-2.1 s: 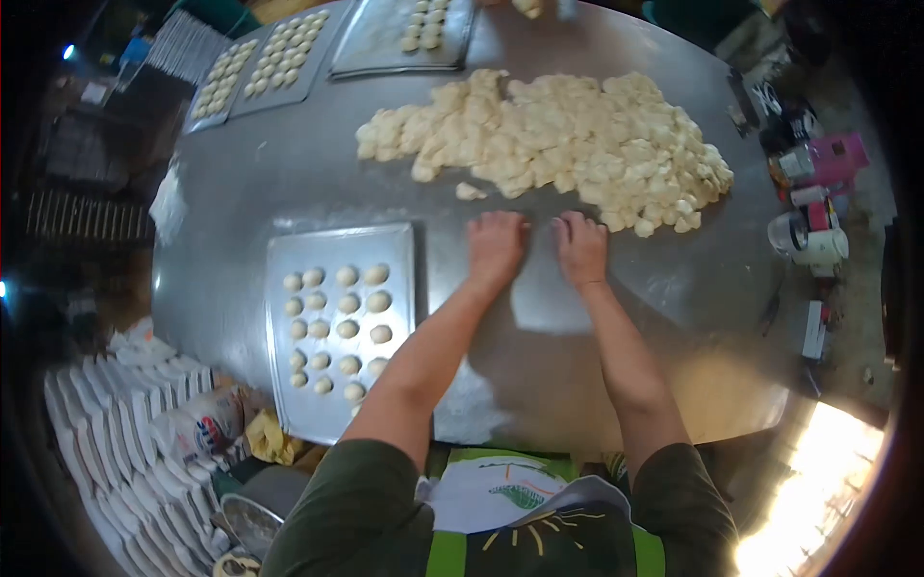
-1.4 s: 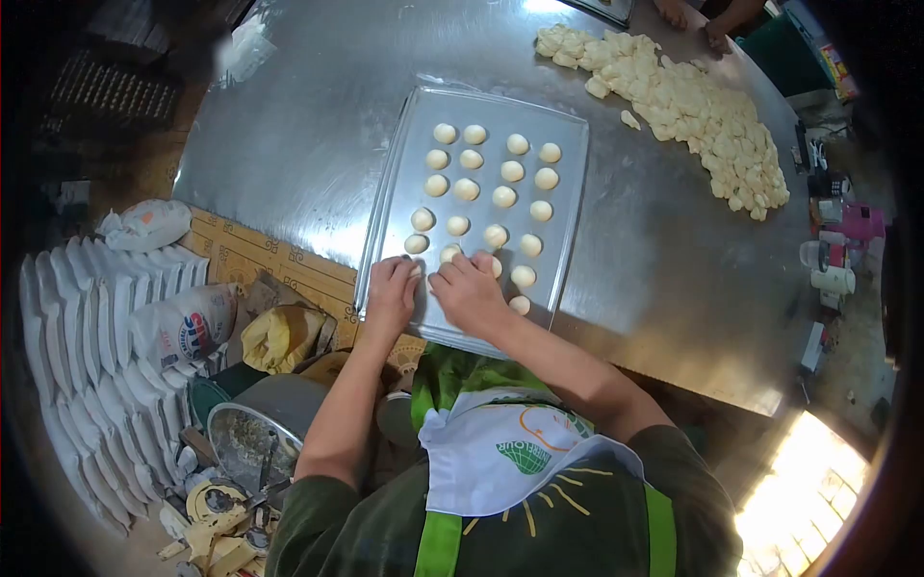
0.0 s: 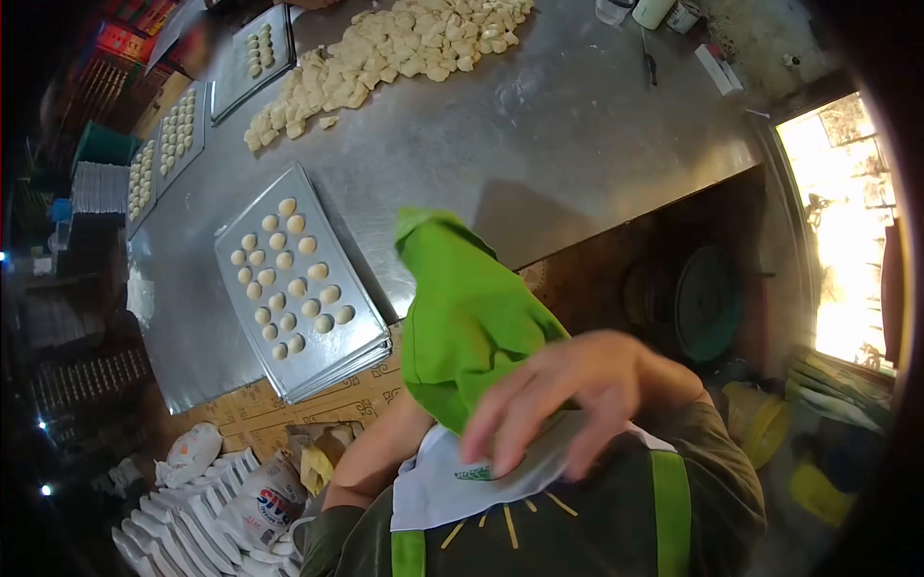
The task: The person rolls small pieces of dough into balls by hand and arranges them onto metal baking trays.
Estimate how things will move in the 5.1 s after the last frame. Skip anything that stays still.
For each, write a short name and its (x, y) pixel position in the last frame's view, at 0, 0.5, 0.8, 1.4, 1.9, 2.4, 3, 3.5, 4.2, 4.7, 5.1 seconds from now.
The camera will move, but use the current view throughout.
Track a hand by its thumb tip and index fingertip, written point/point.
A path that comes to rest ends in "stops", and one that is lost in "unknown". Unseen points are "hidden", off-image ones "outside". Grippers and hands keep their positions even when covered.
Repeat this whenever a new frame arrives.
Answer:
left hand: (516, 351)/(520, 336) (479, 516)/(522, 487) outside outside outside (499, 497)/(559, 482) (432, 565)/(488, 560) outside (528, 328)/(529, 308) (270, 372)/(263, 367) (268, 378)/(274, 377)
right hand: (576, 480)/(509, 472) (547, 339)/(501, 268) (513, 338)/(478, 289) (506, 295)/(489, 257) (510, 282)/(496, 255) (498, 293)/(489, 264) (509, 292)/(488, 263) (500, 307)/(483, 275) (541, 228)/(530, 203) (393, 296)/(390, 282) (359, 344)/(357, 328)

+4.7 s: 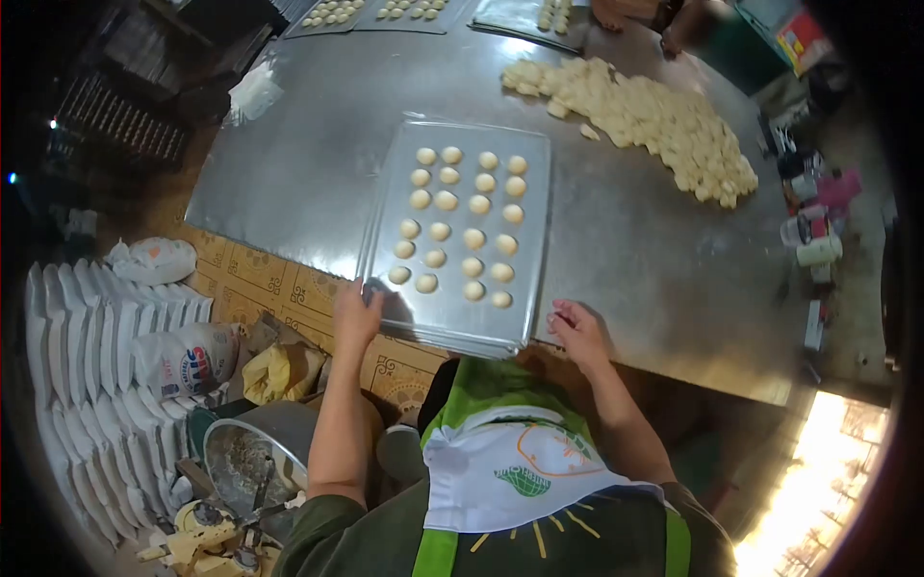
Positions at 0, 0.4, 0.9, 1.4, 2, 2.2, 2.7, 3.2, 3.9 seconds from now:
metal baking tray of dough balls: (459, 231) (456, 223) (291, 207) (222, 187) (227, 179) stops
dough ball: (399, 274) (381, 271) (239, 241) (187, 219) hidden hidden hidden hidden hidden
dough ball: (426, 283) (408, 282) (253, 247) (194, 222) hidden hidden hidden hidden hidden
dough ball: hidden hidden hidden hidden hidden hidden (497, 77) (638, 187) hidden
left hand: (378, 287)/(369, 275) (352, 284)/(354, 287) (285, 291)/(287, 282) (224, 242)/(220, 246) (407, 207)/(373, 184) (488, 150)/(474, 125) (510, 61)/(503, 54) (641, 184)/(638, 178) (623, 252)/(632, 243)
right hand: (553, 320)/(555, 305) (504, 337)/(510, 322) (389, 291)/(384, 264) (541, 294)/(549, 275) (596, 255)/(619, 223) (631, 223)/(650, 201) (628, 223)/(641, 201) (647, 221)/(656, 208) (645, 241)/(647, 230)

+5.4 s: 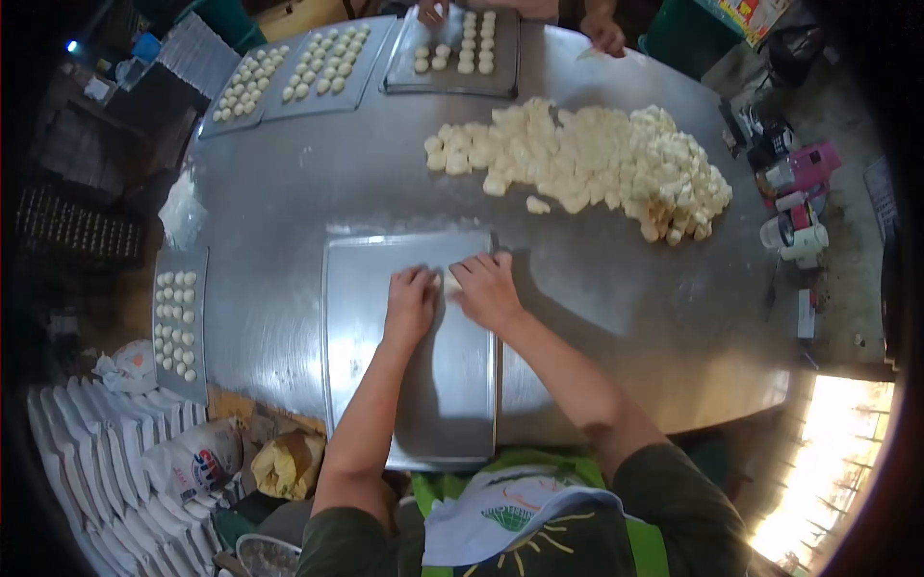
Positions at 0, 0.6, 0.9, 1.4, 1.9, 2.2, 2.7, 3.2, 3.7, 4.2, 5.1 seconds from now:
dough ball: hidden (427, 140) (596, 321) hidden hidden hidden (540, 305) (460, 308) stops
dough ball: hidden hidden hidden hidden hidden hidden (491, 316) (426, 309) stops
dough ball: hidden hidden hidden hidden hidden hidden hidden hidden (652, 143) (640, 384) hidden
left hand: (434, 295)/(429, 273) (438, 138)/(431, 139) (591, 330)/(594, 312) (587, 303)/(583, 292) (587, 287)/(589, 281) (561, 248)/(560, 239) (489, 328)/(488, 308) (436, 325)/(420, 307) (636, 161)/(635, 141) (571, 359)/(565, 356) (589, 309)/(588, 301)
right hand: (453, 290)/(456, 265) (571, 302)/(577, 281) (594, 327)/(606, 297) (629, 304)/(639, 290) (609, 290)/(609, 278) (616, 246)/(619, 239) (543, 314)/(543, 296) (564, 296)/(571, 287) (654, 147)/(652, 138) (644, 382)/(648, 382) (616, 293)/(617, 284)

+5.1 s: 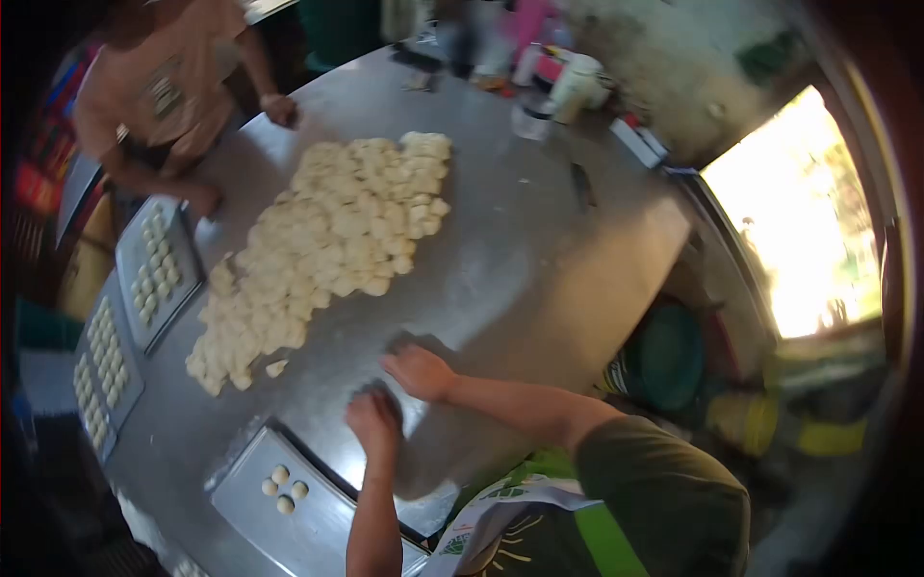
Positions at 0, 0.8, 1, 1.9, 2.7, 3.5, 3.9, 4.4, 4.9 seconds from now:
dough ball: hidden (366, 431) (313, 506) stops
dough ball: hidden (344, 485) (301, 518) stops
dough ball: hidden hidden hidden (179, 355) (386, 426) hidden hidden hidden (341, 518)
left hand: (382, 404)/(376, 399) (349, 493)/(334, 483) (311, 522)/(294, 515) (168, 370)/(169, 363) (389, 442)/(380, 431) (325, 394)/(320, 390) (345, 399)/(341, 393) (321, 367)/(316, 367) (335, 543)/(317, 534)
right hand: (388, 373)/(384, 364) (371, 439)/(356, 429) (322, 511)/(307, 504) (385, 395)/(385, 390) (375, 431)/(368, 413) (407, 348)/(397, 343) (380, 359)/(371, 354) (336, 343)/(335, 338) (352, 519)/(336, 516)

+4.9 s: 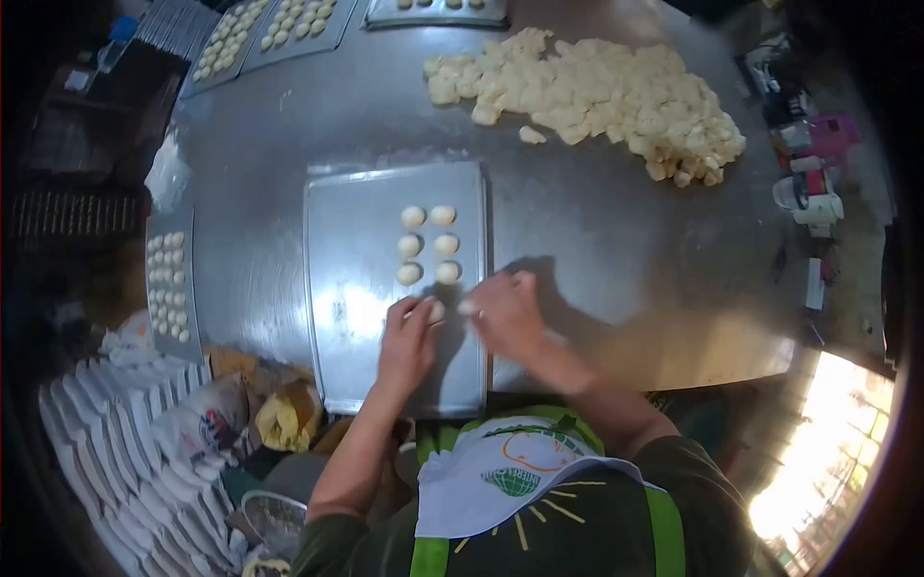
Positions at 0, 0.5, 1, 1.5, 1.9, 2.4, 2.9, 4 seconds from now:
dough ball: (468, 307) (447, 319) (447, 319) (447, 319) (447, 319) (447, 319) (447, 319) hidden
dough ball: (435, 310) (411, 314) stops
dough ball: hidden hidden (630, 271) hidden hidden hidden (500, 322) hidden
dough ball: hidden hidden (623, 99) hidden hidden hidden (464, 343) hidden
left hand: (434, 327)/(431, 302) (440, 287)/(429, 264) (620, 97)/(619, 78) (592, 241)/(590, 226) (579, 199)/(584, 183) (591, 166)/(588, 160) (460, 359)/(464, 335) (669, 136)/(684, 124)
right hand: (478, 317)/(470, 301) (617, 105)/(622, 101) (631, 277)/(636, 266) (636, 240)/(644, 228) (625, 207)/(626, 203) (615, 172)/(618, 166) (507, 331)/(503, 314) (627, 304)/(636, 286)

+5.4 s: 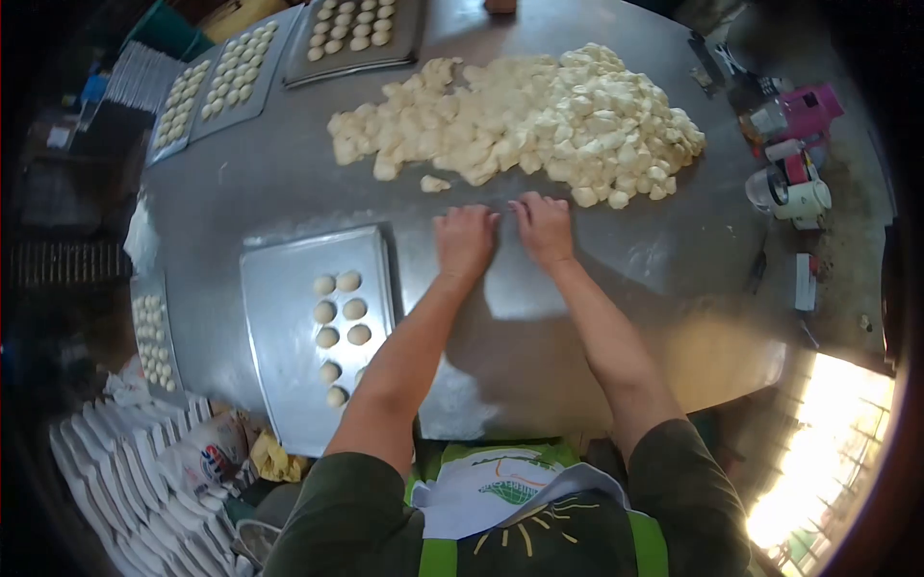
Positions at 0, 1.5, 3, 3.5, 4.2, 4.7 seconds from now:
dough ball: hidden (558, 304) hidden (291, 297) (295, 291) (295, 291)
dough ball: hidden (537, 143) hidden (264, 302) stops
left hand: (487, 223)/(485, 216) (541, 147)/(536, 123) (487, 237)/(484, 231) (267, 311)/(257, 298) (363, 200)/(362, 187) (465, 313)/(458, 306)
right hand: (520, 212)/(521, 199) (567, 315)/(571, 308) (532, 218)/(535, 211) (300, 305)/(289, 291) (457, 167)/(464, 157) (578, 379)/(588, 376)

